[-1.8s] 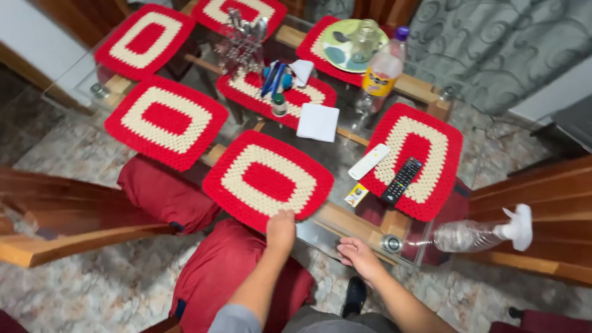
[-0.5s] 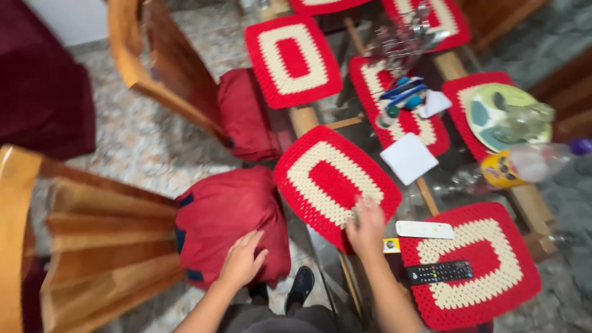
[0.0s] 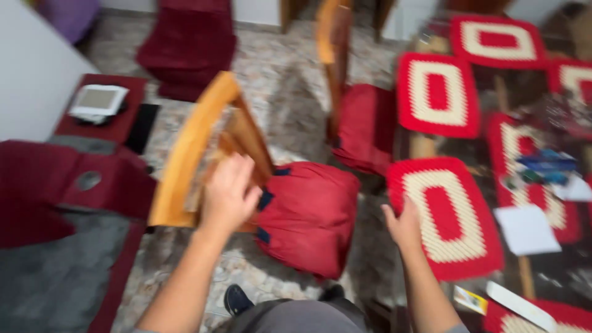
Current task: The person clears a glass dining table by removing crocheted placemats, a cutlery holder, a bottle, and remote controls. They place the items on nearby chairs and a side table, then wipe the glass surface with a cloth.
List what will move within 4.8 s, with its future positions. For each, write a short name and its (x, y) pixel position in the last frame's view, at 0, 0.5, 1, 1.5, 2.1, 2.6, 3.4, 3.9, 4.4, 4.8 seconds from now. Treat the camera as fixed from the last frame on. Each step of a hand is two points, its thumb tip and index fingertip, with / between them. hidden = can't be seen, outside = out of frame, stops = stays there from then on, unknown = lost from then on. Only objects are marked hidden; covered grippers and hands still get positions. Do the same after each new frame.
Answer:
wooden chair with red seat cover: (268, 199) (268, 196) (214, 204) (140, 223) (179, 227) stops
wooden chair with red seat cover: (356, 113) (356, 113) (356, 113) (356, 113) (356, 113) (356, 113) (351, 97) (345, 89) (291, 92) (247, 100)
left hand: (258, 188)/(253, 159) (193, 184)/(192, 171) (95, 216)/(93, 186) outside (207, 230)/(209, 203) (362, 205)/(361, 181) (336, 45)/(318, 49) (314, 27)/(306, 19) (237, 46)/(225, 35) (173, 61)/(160, 49)
right hand: (384, 206)/(404, 197) (176, 220)/(185, 185) (106, 257)/(114, 212) outside (251, 241)/(265, 216) (395, 230)/(416, 216) (317, 87)/(336, 57) (300, 58)/(309, 38) (237, 79)/(238, 61) (192, 101)/(183, 81)

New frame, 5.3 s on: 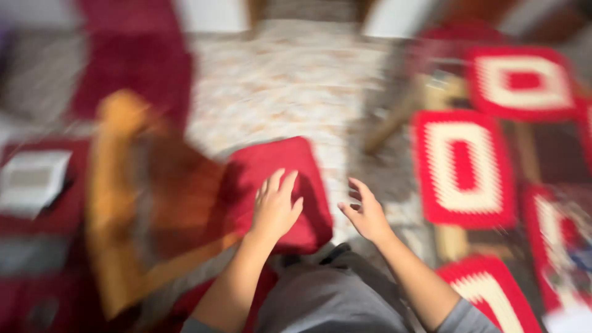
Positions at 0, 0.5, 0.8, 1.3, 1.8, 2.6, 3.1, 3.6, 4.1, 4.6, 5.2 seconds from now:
red and cream crocheted placemat: (462, 168) (462, 168) (462, 168) (462, 168) (451, 166) (585, 175) (492, 206) (529, 202) outside outside (462, 155)
left hand: (300, 202)/(295, 172) (449, 240)/(461, 224) (466, 248)/(479, 237) (486, 155)/(513, 150) (445, 123)/(447, 115) (516, 123)/(521, 125) (475, 139)/(478, 144) (471, 157)/(474, 164) (521, 142)/(517, 158) (507, 126)/(489, 144) (446, 120)/(475, 103)
right hand: (341, 207)/(350, 180) (478, 301)/(496, 291) (471, 308)/(491, 309) (477, 281)/(500, 295) (456, 207)/(467, 228) outside (521, 225)/(530, 233) outside outside outside (443, 194)/(458, 194)

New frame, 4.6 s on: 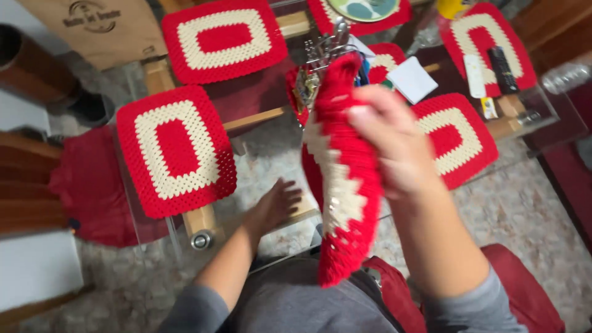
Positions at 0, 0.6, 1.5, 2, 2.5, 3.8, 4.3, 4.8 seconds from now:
red and cream crocheted placemat: (340, 171) (299, 194) (303, 196) (303, 196) (303, 196) (303, 196) hidden hidden
red and cream crocheted placemat: (449, 141) (449, 141) (501, 117) (533, 110) (497, 112) (305, 192) (305, 199) (301, 198)
left hand: (280, 179)/(294, 183) (269, 223)/(240, 200) (349, 181)/(339, 175) (353, 177)/(346, 169) (337, 186)/(331, 178) (243, 201)/(232, 180) (251, 229)/(241, 219) (258, 236)/(243, 224)
right hand: (355, 114)/(356, 95) (355, 210)/(349, 196) (552, 93)/(557, 82) (588, 80)/(586, 67) (566, 87)/(564, 79) (367, 157)/(370, 148) (366, 199)/(372, 187) (337, 199)/(331, 179)

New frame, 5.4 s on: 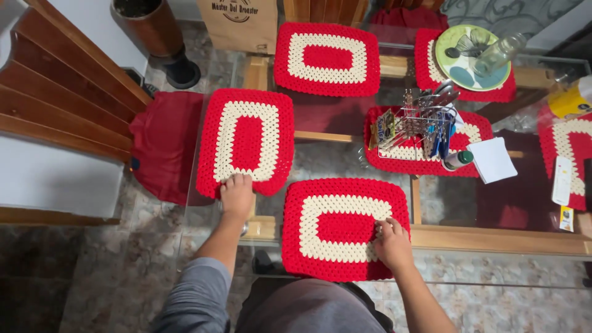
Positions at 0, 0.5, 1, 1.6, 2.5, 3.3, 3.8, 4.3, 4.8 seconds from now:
red and cream crocheted placemat: (246, 142) (230, 129) (228, 106) (307, 151) (350, 220) (344, 230) stops
red and cream crocheted placemat: (327, 58) (327, 58) (327, 58) (327, 58) (327, 58) (327, 58) (327, 58) (327, 55) (307, 103)
left hand: (246, 184)/(245, 177) (220, 75)/(219, 72) (205, 60)/(207, 48) (327, 136)/(327, 129) (300, 226)/(286, 216) (281, 244)/(274, 242) (303, 159)/(299, 156) (307, 95)/(303, 73) (306, 139)/(311, 128)
right hand: (382, 244)/(379, 226) (304, 166)/(316, 123) (303, 154)/(311, 120) (308, 182)/(321, 141) (420, 241)/(405, 247) (400, 263)/(417, 245) (343, 207)/(347, 192) (347, 152)/(351, 137) (327, 142)/(339, 110)

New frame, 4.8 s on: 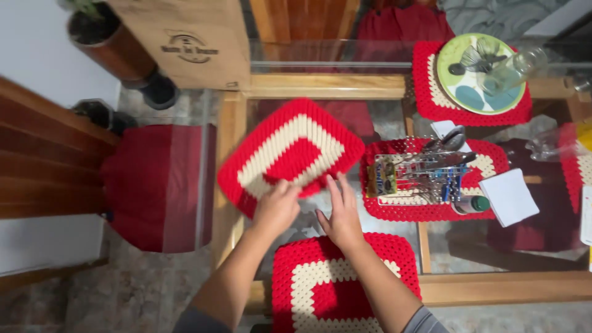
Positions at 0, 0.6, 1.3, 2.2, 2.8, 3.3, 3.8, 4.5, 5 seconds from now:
red and cream crocheted placemat: (290, 159) (187, 253) (248, 296) (350, 319) (350, 314) (346, 306) (354, 298) stops
wire cutlery holder with cutlery: (421, 173) (421, 173) (421, 173) (421, 173) (421, 173) (421, 173) (421, 173) (430, 168) (433, 174)
left hand: (292, 205)/(297, 193) (192, 232)/(186, 212) (123, 245)/(117, 253) (264, 320)/(281, 305) (283, 287)/(280, 283) (286, 288)/(277, 268) (357, 247)/(358, 216) (423, 177)/(431, 146) (388, 184)/(387, 171)
right hand: (317, 211)/(328, 176) (263, 205)/(261, 173) (375, 216)/(364, 195) outside (412, 296)/(413, 283) (403, 298)/(416, 277) (468, 240)/(489, 224) (461, 169)/(466, 153) (462, 170)/(470, 154)

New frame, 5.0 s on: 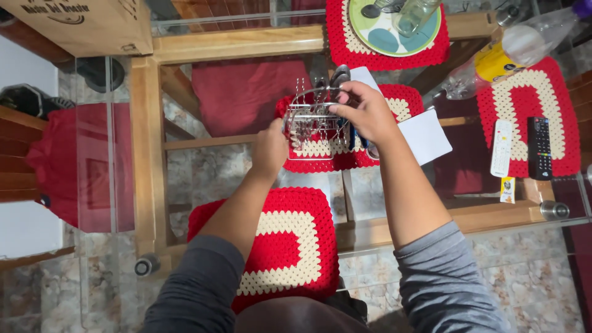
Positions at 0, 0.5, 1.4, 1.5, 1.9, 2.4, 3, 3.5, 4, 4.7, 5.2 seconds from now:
wire cutlery holder with cutlery: (316, 120) (374, 179) outside outside outside outside stops
small yellow drink-mix packet: (282, 125) (252, 146) outside outside outside outside outside outside stops
left hand: (281, 136)/(281, 123) (236, 164)/(243, 145) outside outside outside outside outside outside outside outside (171, 282)/(180, 273)
right hand: (329, 110)/(337, 93) (396, 193)/(424, 175) outside outside outside outside outside outside outside outside (237, 318)/(251, 309)

